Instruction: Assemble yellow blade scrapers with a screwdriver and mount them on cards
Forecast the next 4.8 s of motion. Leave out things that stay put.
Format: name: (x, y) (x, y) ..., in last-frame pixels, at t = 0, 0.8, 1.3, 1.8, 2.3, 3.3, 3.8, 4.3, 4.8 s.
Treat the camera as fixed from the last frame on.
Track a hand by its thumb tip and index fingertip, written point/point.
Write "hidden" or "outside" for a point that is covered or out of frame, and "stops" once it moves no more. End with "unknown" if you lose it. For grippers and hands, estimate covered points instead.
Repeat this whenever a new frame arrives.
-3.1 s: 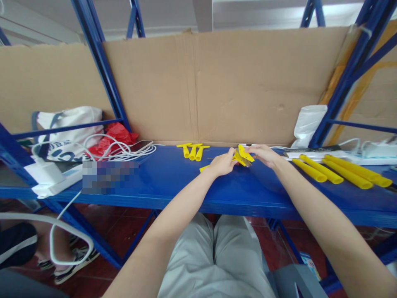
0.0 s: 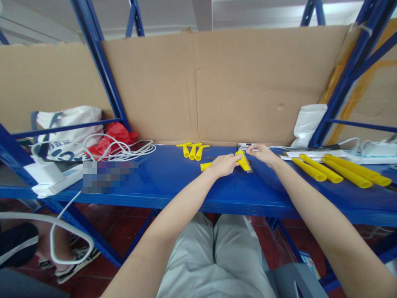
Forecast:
yellow blade scraper: (228, 163) (229, 163) (229, 163) (229, 163) (230, 162) (226, 162) (218, 161) stops
left hand: (238, 164)/(240, 161) (240, 164)/(244, 157) (240, 164)/(243, 159) (240, 164)/(243, 161) (240, 162)/(244, 154) (234, 161)/(238, 152) (224, 159)/(228, 150) stops
right hand: (246, 151)/(246, 153) (242, 152)/(242, 153) (242, 154)/(243, 150) (242, 155)/(244, 152) (242, 150)/(246, 146) (239, 151)/(239, 148) (263, 157)/(260, 154) (261, 159)/(255, 157) (261, 157)/(256, 156)

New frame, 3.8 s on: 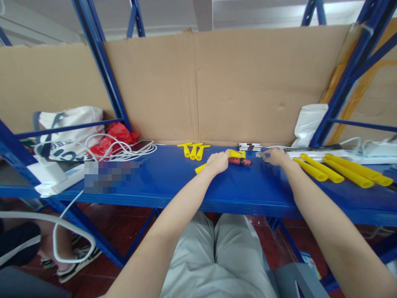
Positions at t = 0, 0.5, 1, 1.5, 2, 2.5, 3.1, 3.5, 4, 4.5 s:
yellow blade scraper: (218, 161) (218, 160) (219, 160) (219, 160) (219, 160) (220, 160) (216, 146) (215, 159) (221, 163) (221, 165)
left hand: (224, 158)/(228, 150) (224, 159)/(228, 151) (225, 159)/(229, 151) (225, 159)/(230, 151) (226, 159)/(231, 151) (228, 158)/(232, 149) (221, 140)/(222, 135) (220, 149)/(218, 146) (231, 156)/(230, 153) (233, 158)/(234, 155)
right hand: (264, 157)/(260, 154) (261, 159)/(256, 157) (262, 157)/(257, 156) (260, 157)/(259, 158) (262, 159)/(260, 160) (261, 161)/(255, 160) (254, 161)/(251, 162) (255, 161)/(251, 162) (239, 151)/(240, 149) (237, 153)/(238, 154)

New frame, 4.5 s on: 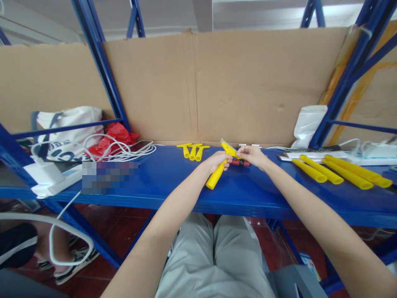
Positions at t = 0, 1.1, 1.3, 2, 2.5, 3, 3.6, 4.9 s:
red and black screwdriver: (237, 162) (237, 162) (237, 162) (236, 152) (251, 145) (256, 141) (253, 142) (249, 143)
left hand: (233, 159)/(234, 156) (231, 154)/(230, 151) (224, 152)/(223, 149) (221, 152)/(219, 149) (222, 154)/(221, 151) (223, 159)/(223, 155) stops
right hand: (236, 154)/(237, 155) (236, 149)/(237, 146) (237, 156)/(240, 154) (241, 151)/(245, 152) (259, 131)/(262, 136) (269, 127)/(268, 133) (265, 132)/(264, 132) (264, 128)/(263, 135)

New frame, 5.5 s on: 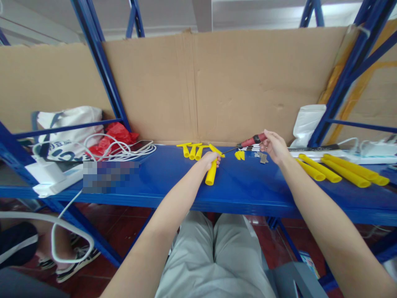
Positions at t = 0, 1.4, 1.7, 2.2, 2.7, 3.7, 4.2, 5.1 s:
right hand: (263, 128)/(265, 135) (262, 129)/(266, 136) (263, 128)/(264, 136) (262, 129)/(267, 138) (262, 129)/(265, 137) (261, 130)/(265, 139) (259, 134)/(264, 138) (259, 138)/(263, 142)

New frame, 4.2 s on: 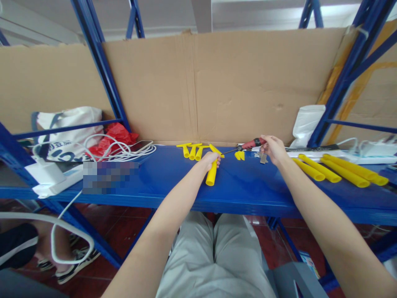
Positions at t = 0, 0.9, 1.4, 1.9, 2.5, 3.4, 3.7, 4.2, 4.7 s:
red and black screwdriver: (249, 145) (249, 149) (235, 161) stops
left hand: (221, 157)/(221, 155) (221, 156)/(221, 153) (222, 155)/(221, 153) (222, 155)/(221, 153) (222, 155)/(222, 153) (222, 156)/(222, 153) (222, 156)/(222, 153) (222, 155)/(223, 153) (226, 158)/(229, 148)
right hand: (259, 134)/(264, 139) (259, 138)/(263, 142) (240, 161)/(246, 161) (261, 152)/(257, 152) (258, 162)/(263, 160) (257, 157)/(252, 155) (257, 158)/(252, 156) (256, 161)/(252, 164) (254, 159)/(251, 161)

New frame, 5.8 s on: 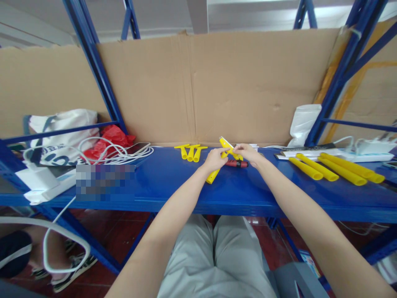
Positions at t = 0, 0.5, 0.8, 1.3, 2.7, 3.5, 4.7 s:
right hand: (232, 152)/(234, 152) (232, 152)/(234, 154) (235, 150)/(235, 151) (259, 155)/(257, 153) (247, 155)/(243, 153) (233, 150)/(235, 148) (232, 147)/(233, 146)

